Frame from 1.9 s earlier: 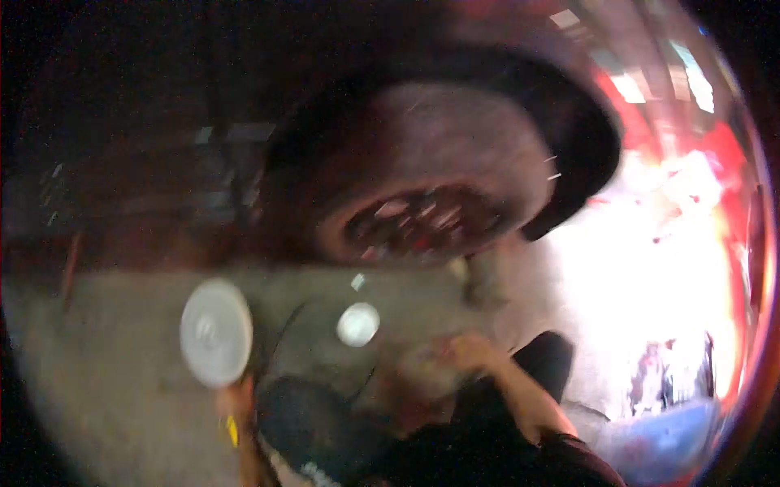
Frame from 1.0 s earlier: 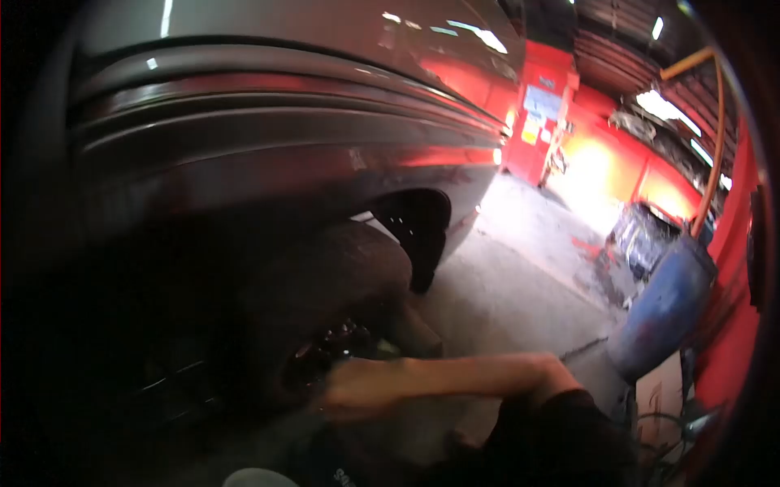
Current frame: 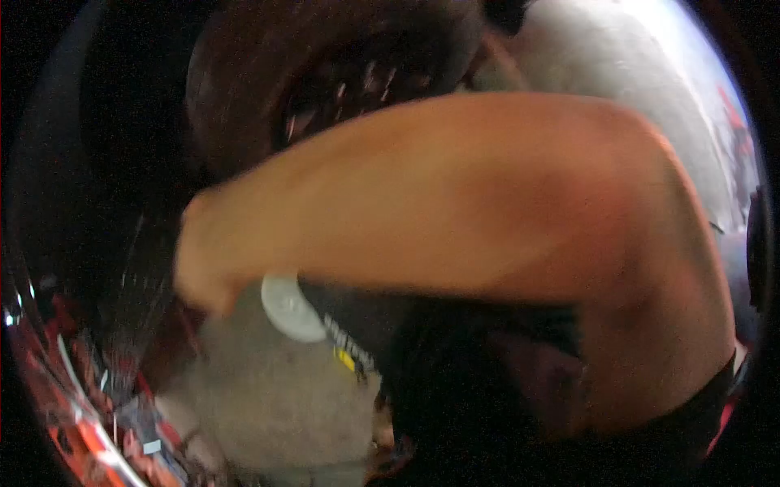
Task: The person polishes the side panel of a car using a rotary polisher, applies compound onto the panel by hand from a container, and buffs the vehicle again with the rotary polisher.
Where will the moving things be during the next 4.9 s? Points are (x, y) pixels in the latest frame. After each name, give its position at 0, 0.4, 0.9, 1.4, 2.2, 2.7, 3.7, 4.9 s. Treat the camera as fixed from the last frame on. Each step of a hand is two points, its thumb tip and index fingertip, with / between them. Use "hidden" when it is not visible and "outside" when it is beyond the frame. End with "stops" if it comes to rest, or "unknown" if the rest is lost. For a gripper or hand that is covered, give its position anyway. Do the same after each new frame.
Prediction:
left hand: (385, 392)/(387, 386) (382, 391)/(378, 379) (410, 222)/(415, 225) (446, 253)/(447, 263) (401, 345)/(408, 334) unknown
right hand: (264, 258)/(266, 248) (450, 183)/(447, 179) (493, 264)/(472, 258) (644, 151)/(561, 121) (626, 272)/(607, 259) unknown

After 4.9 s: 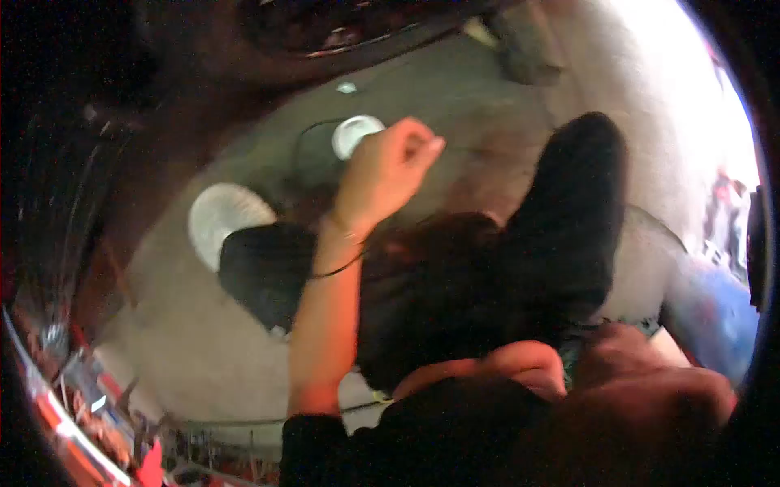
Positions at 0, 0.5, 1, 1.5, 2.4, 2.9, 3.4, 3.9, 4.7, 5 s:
left hand: (433, 141)/(425, 142) (431, 146)/(418, 144) (431, 142)/(415, 137) (443, 150)/(428, 143) (244, 73)/(243, 68) unknown
right hand: outside outside outside (641, 432)/(578, 418) (604, 173)/(599, 153) unknown

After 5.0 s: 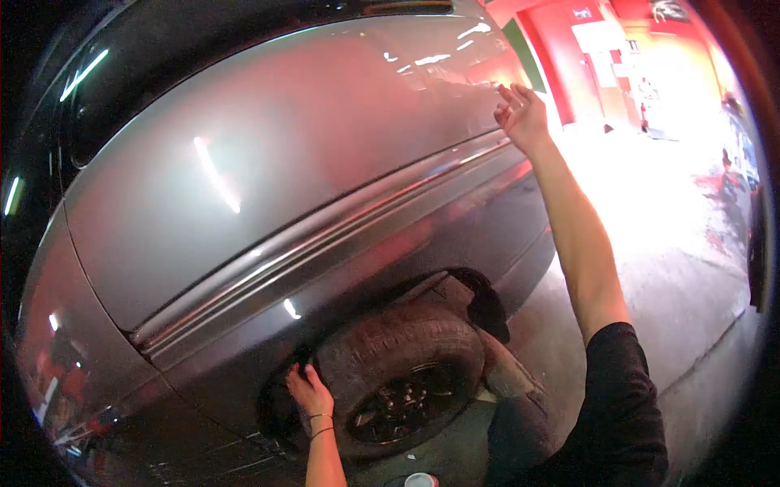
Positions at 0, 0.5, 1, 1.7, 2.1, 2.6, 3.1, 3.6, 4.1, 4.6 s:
left hand: (308, 366)/(296, 365) (306, 367)/(294, 368) (307, 368)/(295, 367) (304, 369)/(294, 365) (302, 369)/(294, 367) (302, 370)/(295, 370) (302, 369)/(295, 368) outside outside outside
right hand: (516, 85)/(508, 85) (343, 109)/(344, 75) (394, 104)/(400, 68) (249, 190)/(241, 150) (451, 67)/(462, 67) (414, 145)/(408, 122) (441, 110)/(459, 90) (290, 124)/(331, 80) (399, 360)/(389, 331) (448, 462)/(438, 449)

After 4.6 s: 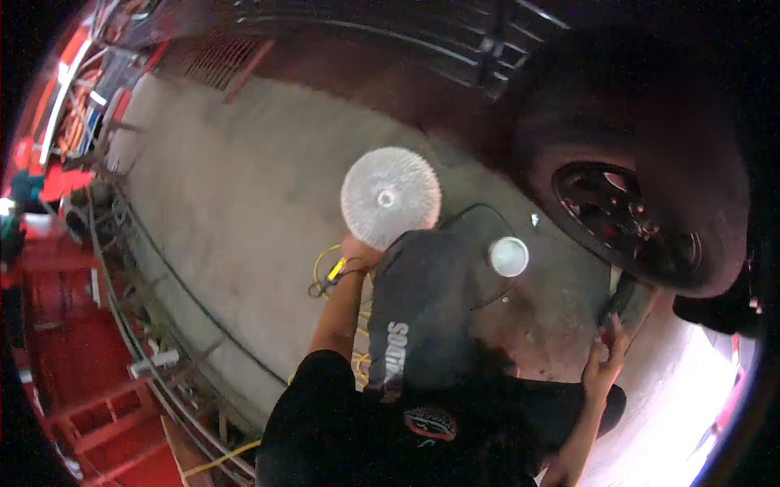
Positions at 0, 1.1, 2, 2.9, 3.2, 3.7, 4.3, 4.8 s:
right hand: (601, 336)/(614, 316) (590, 441)/(614, 400) unknown

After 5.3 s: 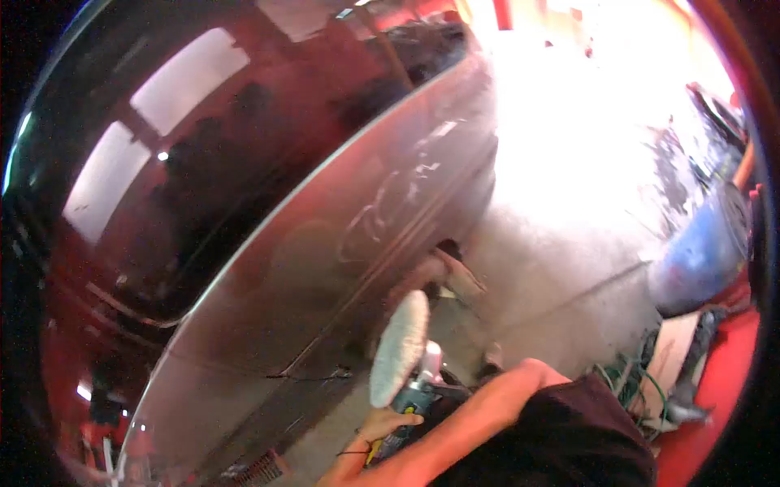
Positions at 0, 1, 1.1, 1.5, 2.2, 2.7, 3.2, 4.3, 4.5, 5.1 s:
rotary polisher with wool pad: (417, 371) (468, 289) (473, 275) (476, 192) (422, 220) (484, 162) (479, 183) (454, 228) (486, 185) (451, 223)
left hand: (419, 422)/(409, 388) (474, 341)/(476, 332) (478, 322)/(477, 316) (483, 222)/(479, 226) (443, 268)/(435, 251) (497, 193)/(487, 187) (484, 218)/(467, 213) (466, 260)/(457, 255) (498, 213)/(490, 211) (460, 264)/(450, 251)
right hand: outside (444, 385)/(433, 375) (444, 366)/(437, 359) (450, 267)/(447, 268) (408, 304)/(409, 294) (460, 236)/(458, 229) (446, 257)/(440, 251) (432, 299)/(432, 293) (468, 253)/(465, 251) (428, 300)/(428, 294)

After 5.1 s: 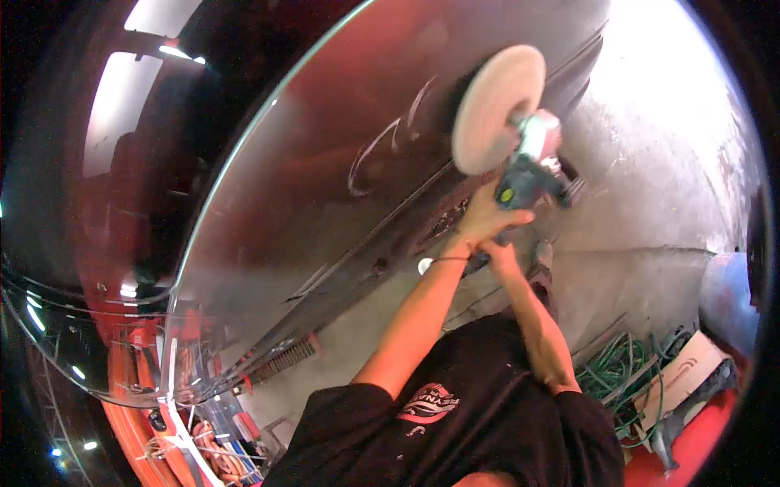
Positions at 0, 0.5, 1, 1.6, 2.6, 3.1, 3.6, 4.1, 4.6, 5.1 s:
rotary polisher with wool pad: (530, 146) (392, 278) (508, 177) (509, 156) (567, 107) (531, 120) (503, 168) (578, 102) (500, 138) (547, 122)
left hand: (531, 219)/(520, 189) (412, 326)/(408, 308) (507, 246)/(501, 217) (518, 244)/(496, 197) (578, 193)/(554, 153) (559, 221)/(527, 175) (536, 253)/(518, 218) (599, 192)/(581, 158) (546, 207)/(541, 187) (612, 174)/(587, 145)
right hand: (478, 241)/(480, 230) (390, 347)/(391, 339) (459, 270)/(464, 255) (466, 260)/(480, 227) (521, 206)/(513, 198) (497, 247)/(501, 220) (487, 286)/(492, 265) (533, 231)/(536, 221) (521, 252)/(520, 229) (565, 222)/(559, 202)

